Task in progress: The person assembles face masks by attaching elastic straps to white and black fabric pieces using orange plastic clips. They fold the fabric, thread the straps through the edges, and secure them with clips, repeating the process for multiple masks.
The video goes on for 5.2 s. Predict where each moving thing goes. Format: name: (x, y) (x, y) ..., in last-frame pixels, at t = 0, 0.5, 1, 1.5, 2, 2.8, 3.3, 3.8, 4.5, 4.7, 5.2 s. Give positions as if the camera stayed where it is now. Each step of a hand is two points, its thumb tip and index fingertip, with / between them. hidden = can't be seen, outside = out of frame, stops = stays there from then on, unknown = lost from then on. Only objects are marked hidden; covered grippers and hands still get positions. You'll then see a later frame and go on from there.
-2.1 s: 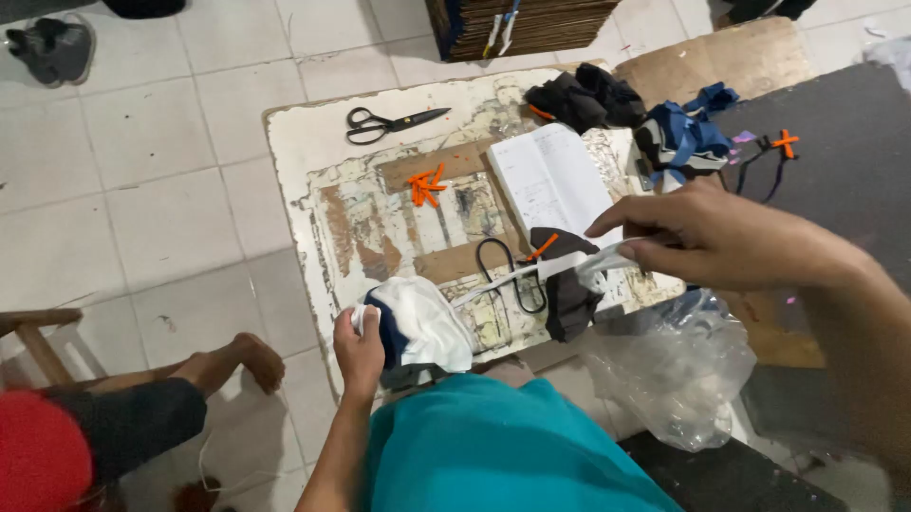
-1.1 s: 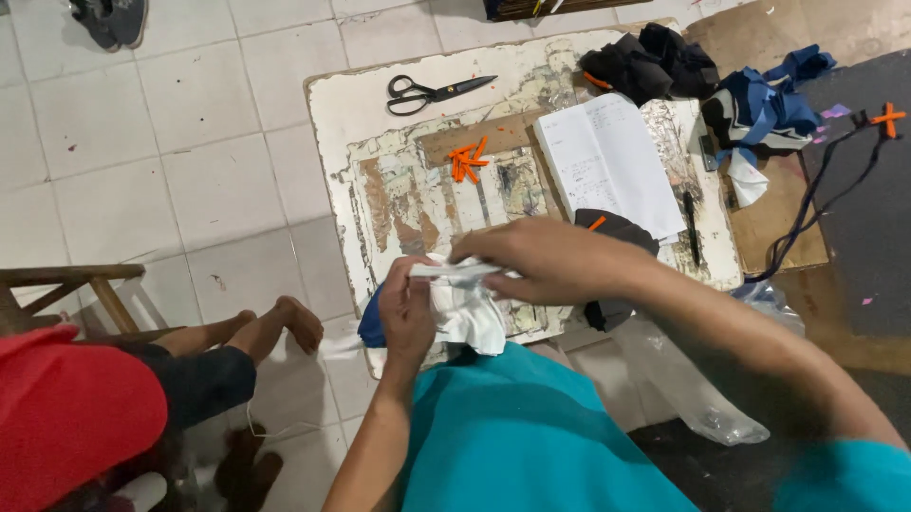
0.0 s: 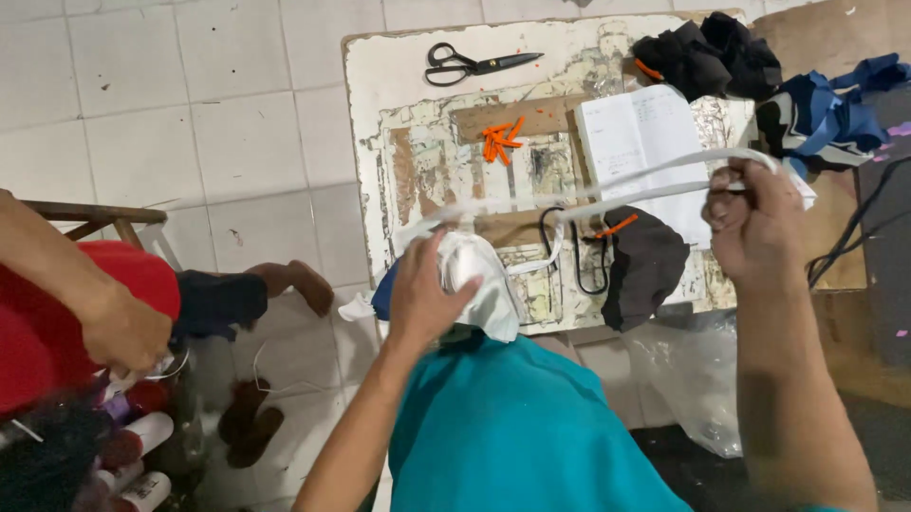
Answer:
white fabric strip: (641, 174) (562, 224) stops
stack of white fabric pieces: (477, 282) (457, 280) (449, 282) (459, 280) (449, 279) (454, 274) (455, 265) (463, 255) (469, 259) (454, 273) (449, 277)
stack of navy fabric pieces: (387, 292) (394, 282) (391, 270) (400, 265) (396, 261) (381, 285) stops
left hand: (479, 279)/(448, 231) (426, 293)/(410, 274) (416, 292)/(392, 276) (426, 293)/(411, 296) (410, 301)/(384, 268) (430, 286)/(421, 278) (432, 260)/(411, 254) (457, 255)/(449, 255) (451, 274)/(452, 272) (416, 305)/(414, 301) (422, 299)/(391, 277)
right hand: (734, 169)/(727, 170) (488, 302)/(478, 274) (477, 295)/(482, 261) (506, 285)/(506, 277) (494, 278)/(490, 263) (463, 342)/(475, 271) (491, 288)/(485, 261) (486, 288)/(487, 249) (469, 291)/(476, 257) (467, 333)/(459, 281) (465, 300)/(484, 255)

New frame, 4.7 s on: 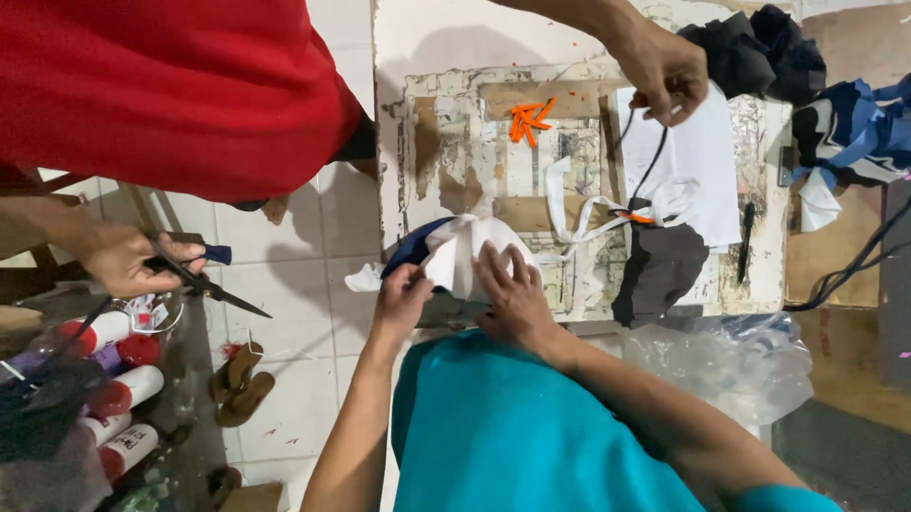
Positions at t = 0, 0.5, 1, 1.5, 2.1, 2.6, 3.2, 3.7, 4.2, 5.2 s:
stack of white fabric pieces: (473, 253) (467, 257) (474, 256) (489, 255) (511, 246) (496, 257) (484, 278) (441, 295) (339, 346) (329, 342)
left hand: (430, 282)/(428, 278) (438, 277)/(407, 251) (446, 267)/(418, 252) (470, 273)/(456, 262) (500, 269)/(493, 256) (435, 233)/(483, 240) (467, 281)/(481, 273) (433, 306)/(428, 285) (325, 371)/(324, 339) (311, 368)/(313, 331)
right hand: (480, 316)/(477, 262) (482, 282)/(505, 238) (493, 279)/(520, 247) (507, 287)/(508, 262) (507, 277)/(525, 252) (493, 307)/(492, 273) (494, 296)/(510, 257) (518, 254)/(508, 228) (462, 237)/(464, 206) (443, 273)/(453, 270)

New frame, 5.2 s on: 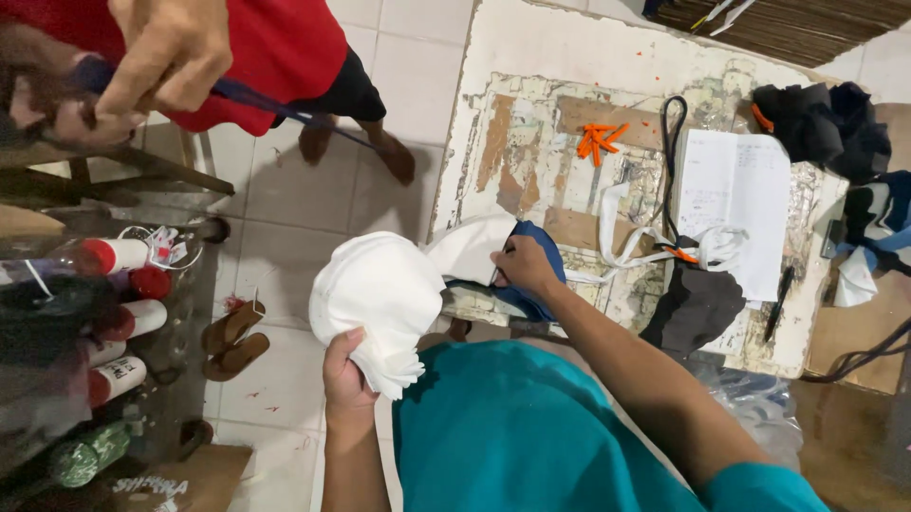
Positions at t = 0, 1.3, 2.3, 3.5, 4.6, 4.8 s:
white fabric strip: (648, 245) (648, 245) (646, 269) (649, 268) (661, 265) (661, 265)
stack of white fabric pieces: (376, 302) (506, 260) (495, 262) (524, 278) (525, 304) (545, 288)
stack of navy fabric pieces: (530, 270) hidden hidden hidden (541, 284) (561, 262)
left hand: (357, 322)/(361, 288) (469, 256)/(455, 249) (412, 232)/(407, 240) (392, 211)/(390, 208) (487, 295)/(499, 260) (527, 301)/(506, 257)
right hand: (488, 264)/(496, 264) (544, 277)/(549, 273) (562, 289)/(568, 279) (551, 285)/(561, 270) (553, 334)/(568, 298) (566, 317)/(576, 284)

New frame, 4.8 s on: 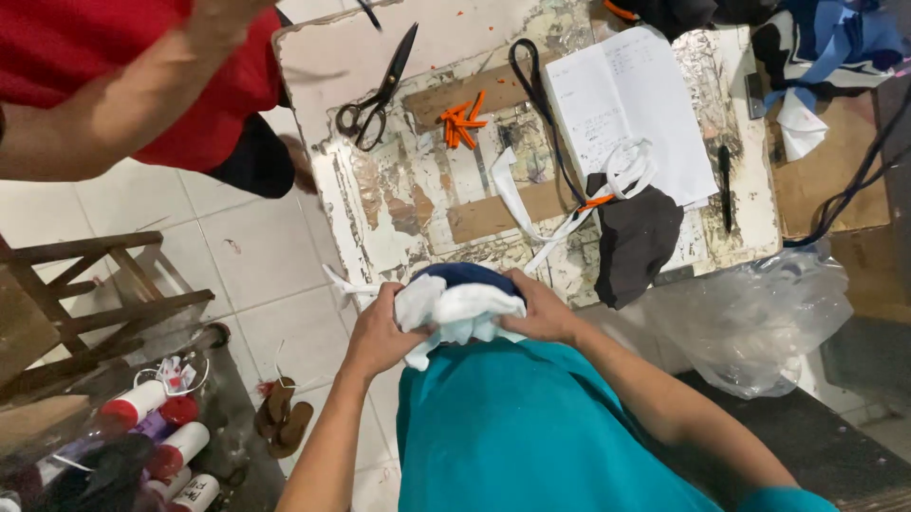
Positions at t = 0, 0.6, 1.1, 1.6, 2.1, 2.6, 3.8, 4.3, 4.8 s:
white fabric strip: (569, 223) (569, 223) (580, 246) (575, 230) (661, 185) (673, 206) (632, 244) (646, 236) (646, 234)
stack of white fabric pieces: (458, 307) (465, 296) (448, 312) (448, 312) (448, 312) (448, 312) (457, 292) (479, 273) (476, 275)
left hand: (439, 334)/(410, 295) (413, 298)/(402, 284) (389, 309)/(382, 311) (387, 340)/(390, 345) (380, 347)/(383, 353) (369, 354)/(371, 354) (346, 339)/(349, 337) (350, 332)/(352, 335) (398, 298)/(394, 299)
right hand: (493, 323)/(495, 282) (514, 282)/(514, 267) (576, 276)/(577, 269) (581, 231)/(584, 227) (800, 118)/(783, 108) unknown

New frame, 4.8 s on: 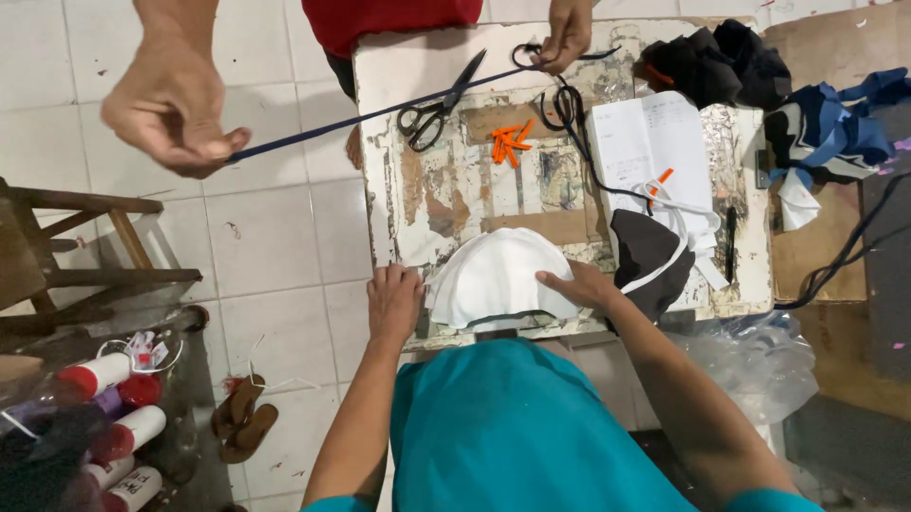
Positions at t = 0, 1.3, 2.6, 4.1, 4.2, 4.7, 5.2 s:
white fabric strip: (666, 262) (621, 258) (582, 267) (411, 239) (413, 233) (491, 289) (496, 281)
stack of white fabric pieces: (501, 277) (509, 275) (514, 277) stops
left hand: (420, 289)/(415, 289) (518, 323)/(537, 336) (494, 319)/(480, 313) (330, 115)/(316, 118) (343, 109)/(328, 112) (487, 286)/(498, 264) (478, 283)/(498, 232)
right hand: (534, 273)/(556, 271) (526, 282)/(531, 305) (547, 309)/(537, 299) (503, 326)/(509, 306) (495, 326)/(504, 306) (518, 322)/(521, 317) (525, 315)/(537, 315)

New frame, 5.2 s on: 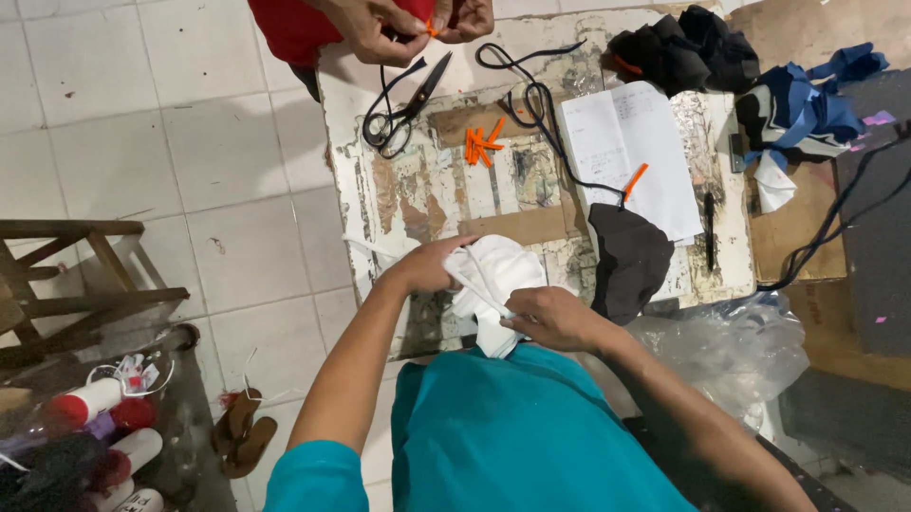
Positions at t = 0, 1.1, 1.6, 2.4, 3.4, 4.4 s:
white fabric strip: (477, 292) (491, 301) (492, 307) (479, 290) (499, 300) (487, 307)
stack of white fabric pieces: (497, 284) (503, 290) (501, 292) (499, 291) (503, 302) (495, 306)
stack of navy fabric pieces: hidden hidden hidden hidden (502, 263) (527, 312)
left hand: (459, 294)/(477, 241) (482, 315)/(482, 277) (481, 300)/(490, 295) (479, 279)/(473, 280) (496, 272)/(485, 274) (449, 281)/(444, 288)
right hand: (506, 325)/(519, 324) (519, 312)/(502, 310) (517, 326)/(512, 324) (498, 301)/(495, 298) (520, 331)/(520, 329) (525, 325)/(523, 322)

